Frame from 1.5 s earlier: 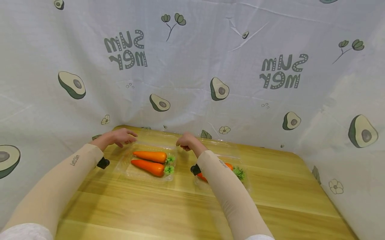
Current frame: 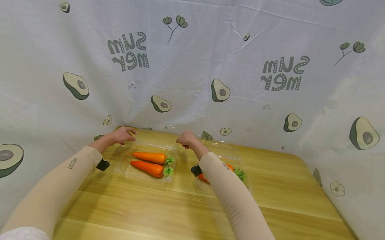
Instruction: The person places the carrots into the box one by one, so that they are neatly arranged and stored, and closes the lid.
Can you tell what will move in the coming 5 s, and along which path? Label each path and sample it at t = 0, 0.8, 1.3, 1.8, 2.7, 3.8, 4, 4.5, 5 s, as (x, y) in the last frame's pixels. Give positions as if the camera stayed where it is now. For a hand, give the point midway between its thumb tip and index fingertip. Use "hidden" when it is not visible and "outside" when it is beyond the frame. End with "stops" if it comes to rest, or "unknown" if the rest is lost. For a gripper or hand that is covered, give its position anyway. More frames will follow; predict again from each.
clear plastic clamshell box: (152, 152) (152, 146) (152, 146) (151, 147) (149, 151) (146, 158) (146, 160) stops
left hand: (142, 137) (140, 136) (139, 136) (137, 136) (129, 132) (119, 144) (121, 150) (125, 163) (121, 168)
right hand: (186, 142) (185, 140) (185, 140) (183, 139) (183, 141) (180, 150) (179, 152) (179, 159) (179, 164)

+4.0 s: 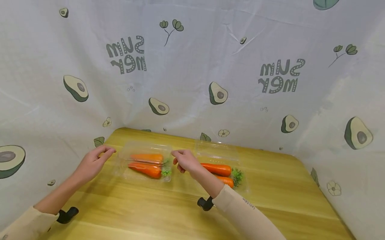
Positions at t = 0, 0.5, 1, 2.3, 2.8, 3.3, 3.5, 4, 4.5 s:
left hand: (120, 152) (123, 164) (120, 170) (123, 175) stops
right hand: (177, 154) (177, 161) (177, 166) (172, 182) stops

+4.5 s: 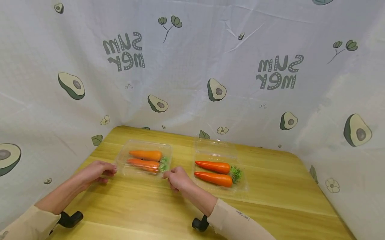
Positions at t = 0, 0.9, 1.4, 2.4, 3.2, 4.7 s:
left hand: (122, 171) (119, 154) (141, 150) (200, 148) (213, 141) (204, 146)
right hand: (170, 180) (174, 180) (185, 175) (221, 151) (236, 149) (244, 154)

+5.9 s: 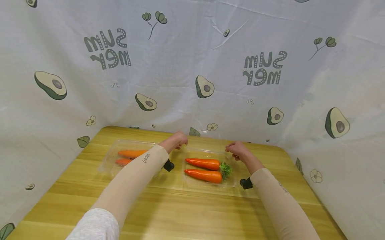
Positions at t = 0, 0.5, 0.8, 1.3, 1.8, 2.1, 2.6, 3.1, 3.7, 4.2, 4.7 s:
left hand: (193, 141) (192, 140) (191, 136) (191, 134) (193, 132) (194, 130) (195, 130) (194, 135) (193, 141) (192, 148) (193, 159)
right hand: (233, 149) (235, 147) (236, 145) (236, 144) (238, 143) (239, 141) (243, 140) (247, 141) (248, 147) (247, 153) (247, 161)

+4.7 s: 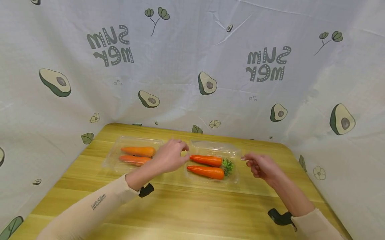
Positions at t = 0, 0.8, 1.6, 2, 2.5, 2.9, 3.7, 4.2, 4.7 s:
left hand: (196, 155) (196, 170) (193, 168) (192, 173) (196, 176) stops
right hand: (250, 158) (249, 173) (245, 177) (245, 178) (242, 181) stops

